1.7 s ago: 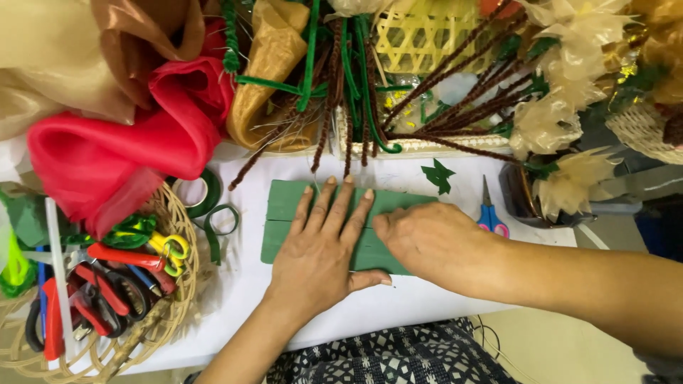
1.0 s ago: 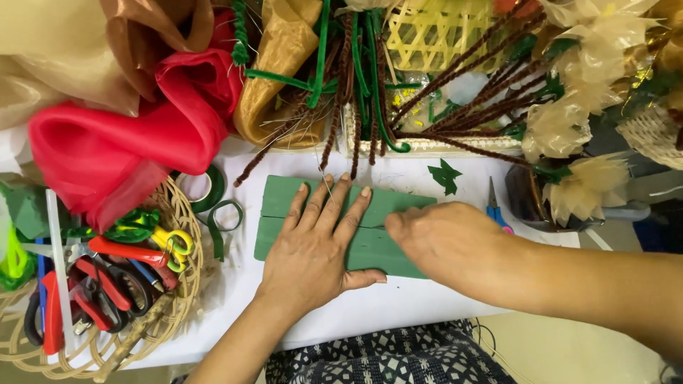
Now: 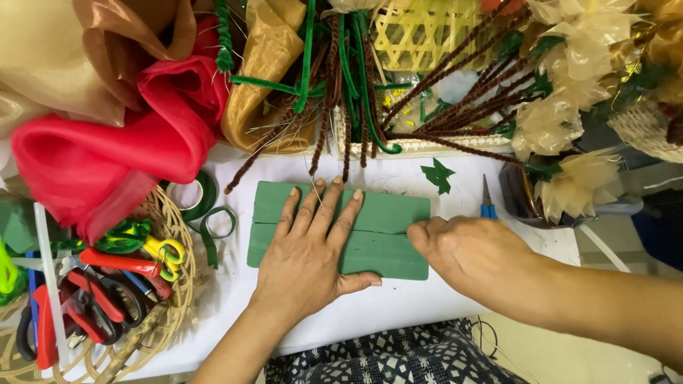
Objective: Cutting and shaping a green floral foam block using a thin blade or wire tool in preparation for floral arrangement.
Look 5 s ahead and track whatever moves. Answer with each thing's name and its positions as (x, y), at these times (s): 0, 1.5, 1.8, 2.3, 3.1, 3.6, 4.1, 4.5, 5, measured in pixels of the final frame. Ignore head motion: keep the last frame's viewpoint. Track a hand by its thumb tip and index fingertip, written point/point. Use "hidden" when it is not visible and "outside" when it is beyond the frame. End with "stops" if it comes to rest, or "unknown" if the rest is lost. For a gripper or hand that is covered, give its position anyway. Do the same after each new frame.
green floral foam block: (338, 229) (342, 229) (346, 229) (349, 227) (351, 244) (331, 299) (310, 281) (331, 252) (339, 240)
thin-bladed knife: (407, 235) (448, 245) (438, 241) (431, 240) (452, 265) (424, 256) (332, 225) (355, 215) (436, 271)
left hand: (383, 282)/(357, 192) (379, 283)/(363, 194) (382, 282)/(365, 194) (384, 282)/(367, 192) (376, 266)/(356, 198) (320, 290)/(282, 247) (279, 291)/(225, 241) (298, 282)/(232, 253) (357, 300)/(305, 251)
right hand: (454, 248)/(431, 236) (477, 249)/(470, 253) (461, 244)/(458, 250) (453, 248)/(448, 247) (432, 284)/(434, 274) (400, 282)/(396, 259) (338, 252)/(325, 214) (385, 231)/(370, 214) (457, 292)/(451, 277)

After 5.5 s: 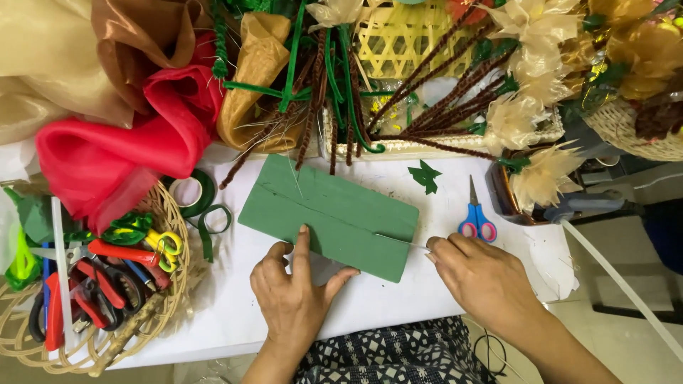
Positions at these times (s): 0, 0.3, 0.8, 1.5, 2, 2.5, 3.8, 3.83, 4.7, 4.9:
green floral foam block: (329, 219) (330, 216) (330, 218) (331, 217) (333, 216) (334, 218) (360, 215) (350, 212) (332, 191) (334, 192)
thin-bladed knife: (418, 246) (423, 245) (417, 246) (405, 243) (411, 248) (423, 253) (435, 263) (427, 260) (416, 232) (399, 224)
left hand: (358, 271)/(302, 231) (358, 269)/(313, 224) (364, 271)/(333, 208) (366, 267)/(338, 205) (367, 264)/(340, 204) (365, 270)/(338, 210) (370, 276)/(292, 225) (368, 275)/(288, 224) (354, 250)/(277, 210) (356, 252)/(279, 211)
right hand: (439, 259)/(439, 255) (439, 257)/(445, 254) (441, 254)/(448, 265) (448, 259)/(431, 255) (433, 259)/(425, 257) (443, 272)/(440, 268) (448, 290)/(458, 283) (441, 286)/(453, 280) (431, 260)/(442, 256) (414, 250)/(429, 251)

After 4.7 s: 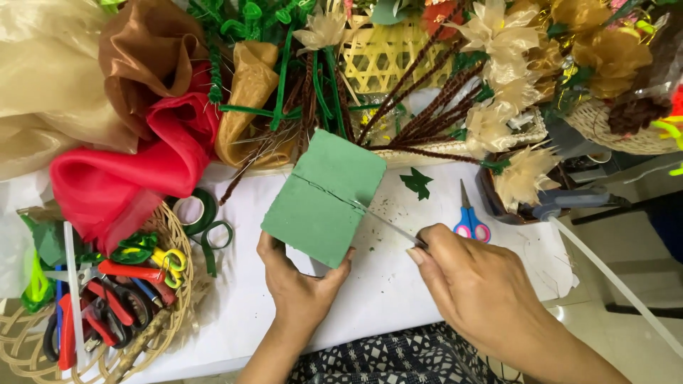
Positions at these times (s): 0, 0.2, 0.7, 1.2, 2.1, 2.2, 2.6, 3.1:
green floral foam block: (323, 199) (325, 201) (322, 200) (318, 197) (334, 215) (351, 221) (380, 203) (378, 202)
thin-bladed knife: (403, 234) (386, 227) (364, 216) (359, 215) (375, 231) (392, 240) (412, 222) (413, 229)
left hand: (348, 255)/(272, 220) (349, 257)/(274, 221) (349, 256)/(272, 220) (351, 262)/(267, 220) (361, 281)/(277, 227) (376, 286)/(292, 230) (396, 266)/(321, 209) (392, 260)/(322, 205)
right hand: (418, 259)/(429, 256) (402, 250)/(416, 251) (380, 237)/(393, 237) (375, 233)/(383, 231) (385, 251)/(392, 249) (399, 258)/(408, 257) (418, 245)/(426, 243) (425, 253)/(429, 241)

